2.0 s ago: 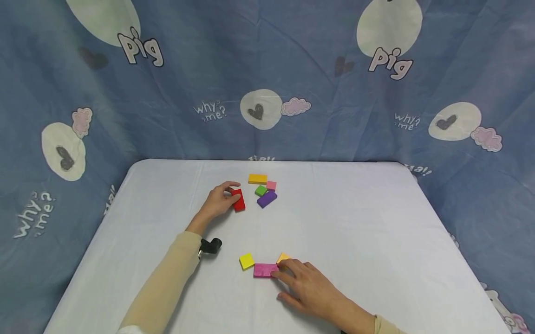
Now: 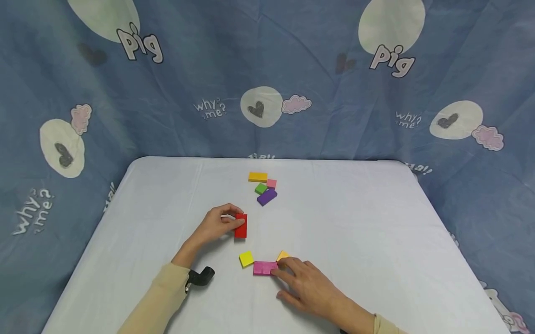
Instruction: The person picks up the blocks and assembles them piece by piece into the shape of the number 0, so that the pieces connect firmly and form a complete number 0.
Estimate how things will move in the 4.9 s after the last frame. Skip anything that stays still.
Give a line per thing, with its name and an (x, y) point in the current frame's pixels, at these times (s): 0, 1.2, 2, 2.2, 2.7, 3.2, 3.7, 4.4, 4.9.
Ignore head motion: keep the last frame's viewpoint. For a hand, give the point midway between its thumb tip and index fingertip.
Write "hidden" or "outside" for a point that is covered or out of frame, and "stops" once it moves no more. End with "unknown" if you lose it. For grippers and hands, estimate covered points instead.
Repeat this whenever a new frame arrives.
red rectangular block: (241, 225) (245, 235) stops
left hand: (236, 217) (241, 226) (241, 228) (241, 228) (242, 229) (241, 230) (233, 238) (242, 270) (244, 276)

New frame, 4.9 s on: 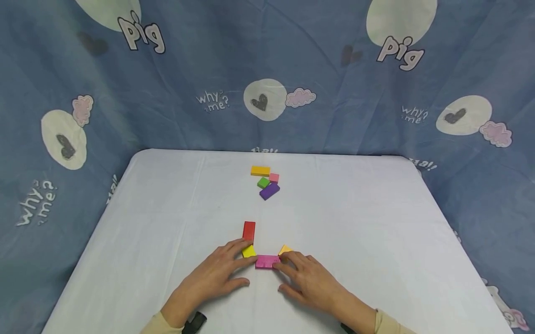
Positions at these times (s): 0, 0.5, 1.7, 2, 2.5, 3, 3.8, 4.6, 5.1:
purple rectangular block: (270, 191) (270, 191) (270, 191) (270, 191) (270, 192) (269, 193) (280, 196) (285, 205) (286, 215)
right hand: (269, 276) (268, 267) (266, 192) (263, 190) (263, 191) (264, 187) (274, 188) (277, 198) (277, 208)

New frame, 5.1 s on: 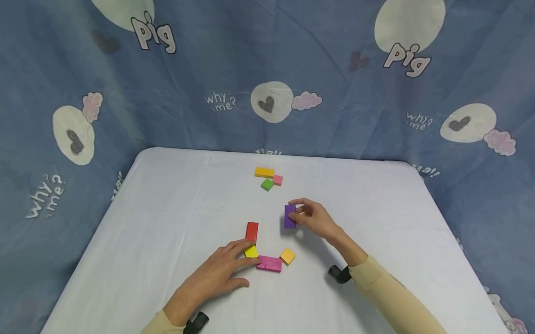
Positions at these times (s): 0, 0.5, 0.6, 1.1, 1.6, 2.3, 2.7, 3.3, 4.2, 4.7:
purple rectangular block: (290, 216) (288, 228) (288, 231) (291, 233) stops
left hand: (247, 272) (248, 272) (247, 272) (248, 272) (247, 272) (247, 272) (247, 272) (248, 271) (247, 231) (246, 206)
right hand: (281, 209) (278, 221) (279, 223) (282, 225) (283, 227) (282, 229) (283, 228) (278, 269) stops

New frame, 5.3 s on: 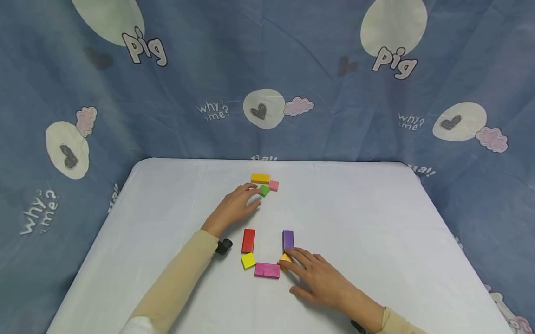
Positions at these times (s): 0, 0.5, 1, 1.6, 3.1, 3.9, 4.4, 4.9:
green square block: (263, 190) (264, 192) (263, 194) (261, 197) (259, 200) (257, 200) (254, 204) (255, 209)

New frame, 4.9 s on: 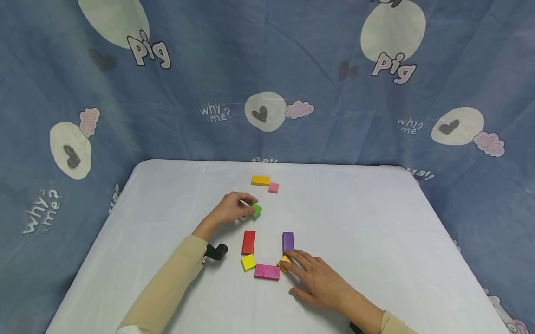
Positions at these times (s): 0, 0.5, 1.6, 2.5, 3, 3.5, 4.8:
green square block: (256, 211) (256, 216) (257, 220) (257, 220) (256, 222) stops
left hand: (248, 207) (249, 212) (250, 217) (249, 217) (248, 219) (248, 220) (237, 239)

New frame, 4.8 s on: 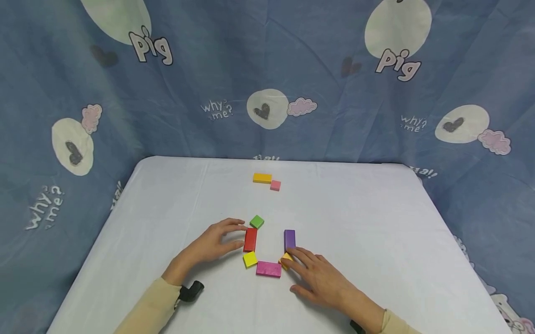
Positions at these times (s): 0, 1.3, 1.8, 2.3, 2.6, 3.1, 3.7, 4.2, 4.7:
right hand: (277, 273) (277, 270) (283, 241) (283, 219) (280, 200) (270, 183) stops

